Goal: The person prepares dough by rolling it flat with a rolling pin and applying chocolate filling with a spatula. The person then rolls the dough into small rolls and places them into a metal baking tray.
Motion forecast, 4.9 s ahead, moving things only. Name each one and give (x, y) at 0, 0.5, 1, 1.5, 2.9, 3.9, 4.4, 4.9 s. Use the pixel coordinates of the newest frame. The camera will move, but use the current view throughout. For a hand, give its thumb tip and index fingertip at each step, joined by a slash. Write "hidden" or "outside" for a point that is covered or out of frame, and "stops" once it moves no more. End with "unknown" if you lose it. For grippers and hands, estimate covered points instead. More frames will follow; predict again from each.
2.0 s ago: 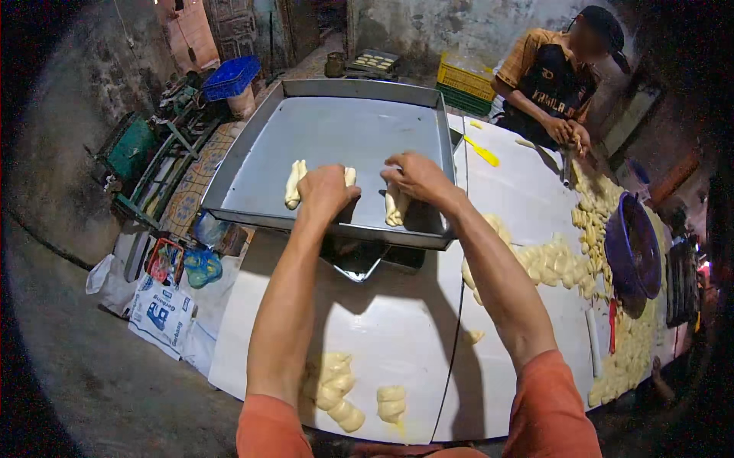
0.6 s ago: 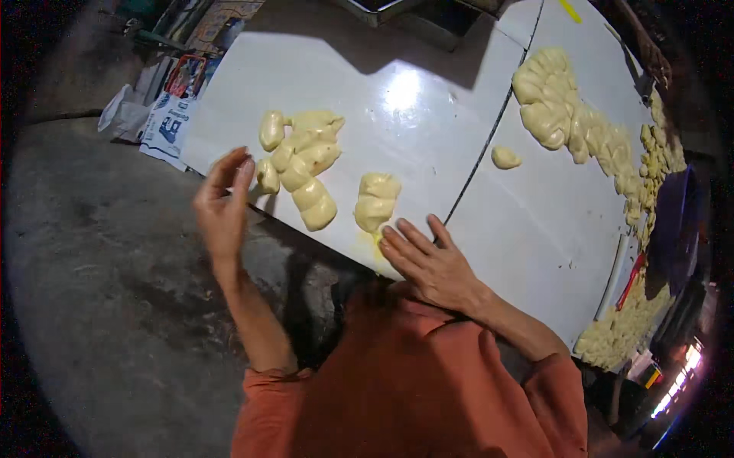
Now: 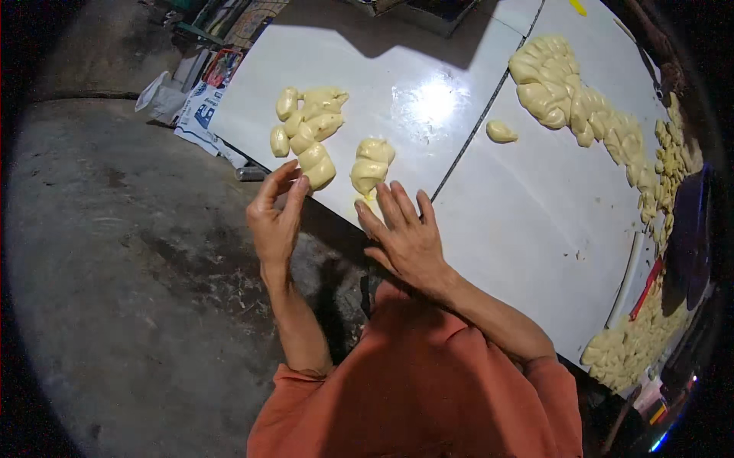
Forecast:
pale yellow dough piece: hidden hidden hidden hidden (617, 181) (548, 246) (542, 246) (551, 245)
white rolling pin: (626, 279) (626, 279) (626, 279) (626, 279) (626, 279) (626, 279) (626, 279) (582, 252)
left hand: (302, 178)/(293, 162) (317, 191)/(310, 172) (379, 191)/(372, 170) (418, 199)/(414, 174) (608, 210)/(601, 191) (526, 272)/(539, 249) (508, 284)/(531, 242) (512, 282)/(534, 239)
right hand: (371, 253)/(360, 205) (403, 213)/(423, 167) (513, 260)/(542, 241) (583, 283)/(600, 279) (617, 179)/(622, 187) (542, 249)/(559, 232) (547, 274)/(573, 248) (580, 281)/(595, 266)

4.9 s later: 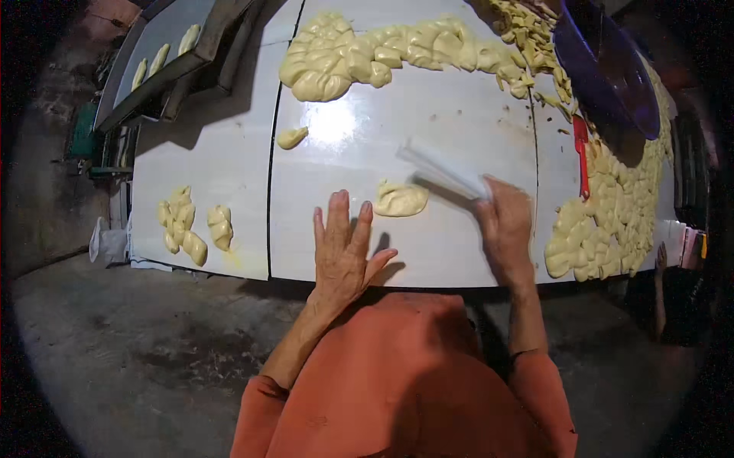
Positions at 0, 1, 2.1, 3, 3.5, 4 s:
pale yellow dough piece: (220, 228) (220, 228) (220, 228) (220, 228) (227, 233) (236, 222)
white rolling pin: (453, 177) (405, 164) (405, 169) (437, 114) stops
left hand: (393, 251)/(369, 203) (399, 153)/(387, 99) (376, 142)/(360, 113) (253, 212)/(245, 202) (234, 243)/(210, 238) (246, 231)/(223, 212)
right hand: (480, 205)/(487, 180) (422, 192)/(426, 162) (425, 147)/(438, 116) (336, 148)/(335, 133) (229, 217)/(220, 204) (242, 228)/(235, 209)

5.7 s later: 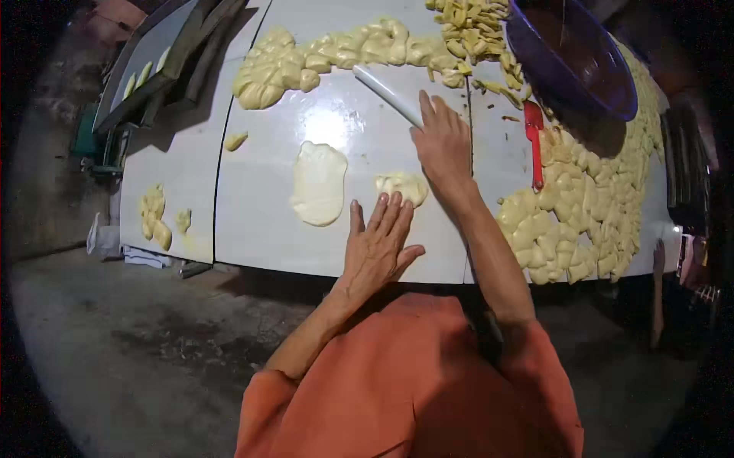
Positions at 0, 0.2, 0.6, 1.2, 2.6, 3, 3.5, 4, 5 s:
white rolling pin: (404, 106) (407, 97) (404, 189) (402, 144) (396, 136) (463, 127) (468, 132) stops
red spatula: (536, 143) (536, 143) (536, 143) (536, 143) (536, 143) (536, 143) (537, 133) (544, 130) (571, 79)
left hand: (417, 248)/(404, 202) (409, 247)/(395, 199) (390, 187)/(372, 153) (397, 125)/(380, 83) (378, 90)/(369, 66) (398, 162)/(394, 128) (343, 184)/(321, 144) (309, 200)/(290, 168) (292, 227)/(262, 209)
right hand: (411, 133)/(422, 107) (425, 124)/(428, 106) (421, 185)/(429, 153) (418, 164)/(421, 137) (410, 134)/(412, 105) (416, 159)/(427, 123) (524, 140)/(538, 132) (547, 159)/(550, 145) (572, 83)/(575, 87)

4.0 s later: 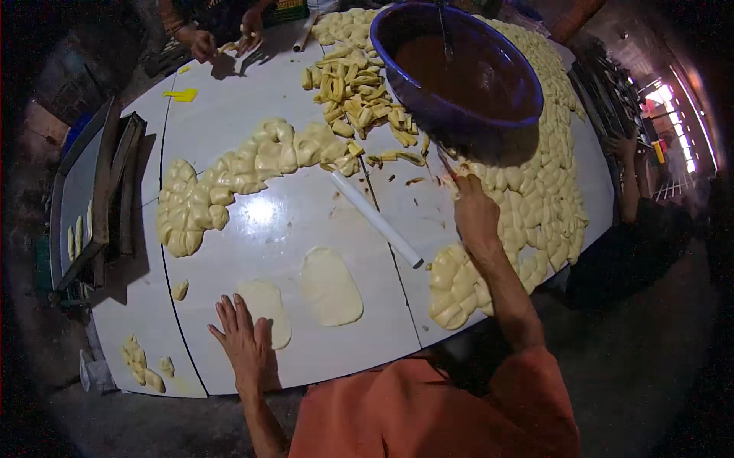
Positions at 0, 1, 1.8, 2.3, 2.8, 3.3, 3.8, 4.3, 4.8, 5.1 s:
red spatula: (451, 171) (464, 103) (479, 99) (372, 270) (356, 282) (372, 266) (436, 159) (467, 100) (475, 93) (442, 118)
left hand: (262, 320)/(234, 297) (258, 347)/(226, 338) (258, 342)/(226, 333) (264, 340)/(225, 333) (267, 336)/(229, 329) (267, 337)/(230, 329) (263, 342)/(231, 333) (261, 346)/(228, 336) (261, 343)/(227, 334) (263, 338)/(225, 330)
right hand: (463, 196)/(462, 180) (465, 106)/(471, 106) (477, 99)/(484, 108) (390, 266)/(391, 253) (383, 270)/(384, 261) (389, 267)/(397, 251) (447, 161)/(450, 171) (463, 103)/(473, 99) (478, 95)/(484, 104) (453, 123)/(454, 126)

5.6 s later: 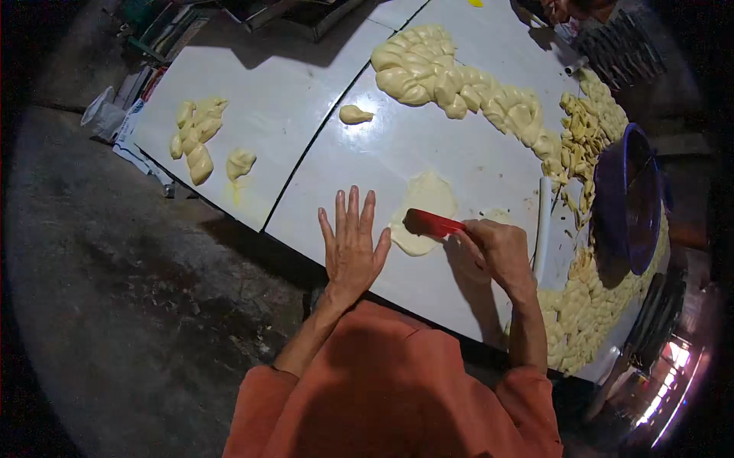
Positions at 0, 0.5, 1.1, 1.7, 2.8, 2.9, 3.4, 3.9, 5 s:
pale yellow dough piece: (495, 219) (495, 219) (495, 219) (495, 219) (495, 219) (495, 219) (495, 219) (495, 219) (488, 237)
red spatula: (443, 227) (452, 238) (449, 234) (627, 247) (576, 252) stops
banana slice: hidden hidden hidden hidden (581, 193) (580, 197) (582, 208) (522, 242) (478, 254)
left hand: (384, 232)/(366, 193) (422, 270)/(426, 225) (397, 278)/(407, 242) (380, 269)/(388, 247) (366, 269)/(374, 248) (368, 269)/(374, 248) (368, 266)/(379, 245) (374, 261)/(385, 241) (461, 248)/(461, 240)
right hand: (462, 237)/(465, 227) (460, 254)/(466, 247) (462, 246)/(467, 246) (626, 262)/(630, 256) (576, 197)/(588, 193) (573, 202)/(585, 195) (588, 209)/(590, 212) (525, 251)/(523, 243) (491, 267)/(490, 262)

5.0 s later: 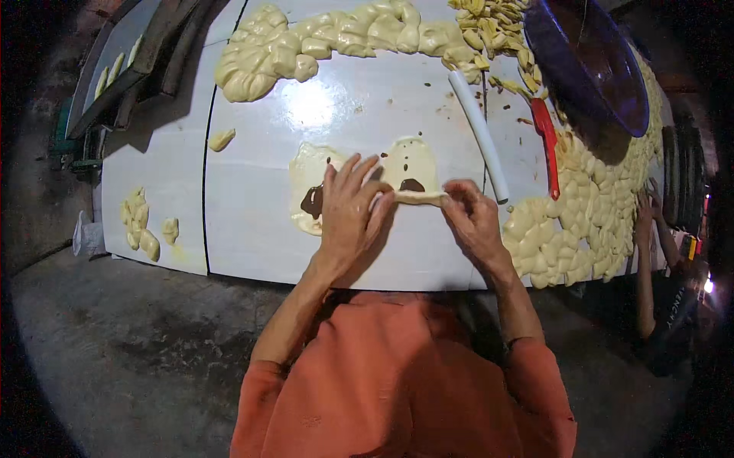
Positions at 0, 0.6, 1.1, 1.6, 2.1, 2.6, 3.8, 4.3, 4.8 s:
pale yellow dough piece: (409, 175) (412, 176) (408, 167) (411, 160) (414, 152) (412, 138) (418, 171) stops
left hand: (390, 201)/(386, 192) (404, 200)/(396, 192) (390, 192)/(392, 177) (393, 181)/(394, 162) (395, 166)/(399, 151) (401, 151)/(402, 138) (340, 212)/(336, 187) (335, 212)/(329, 186) (322, 211)/(316, 188)
right hand: (443, 204)/(441, 197) (428, 197)/(435, 191) (427, 190)/(430, 174) (429, 180)/(430, 157) (431, 166)/(430, 147) (423, 151)/(426, 140) (490, 68)/(494, 70) (488, 73)/(491, 75) (494, 70)/(503, 69)

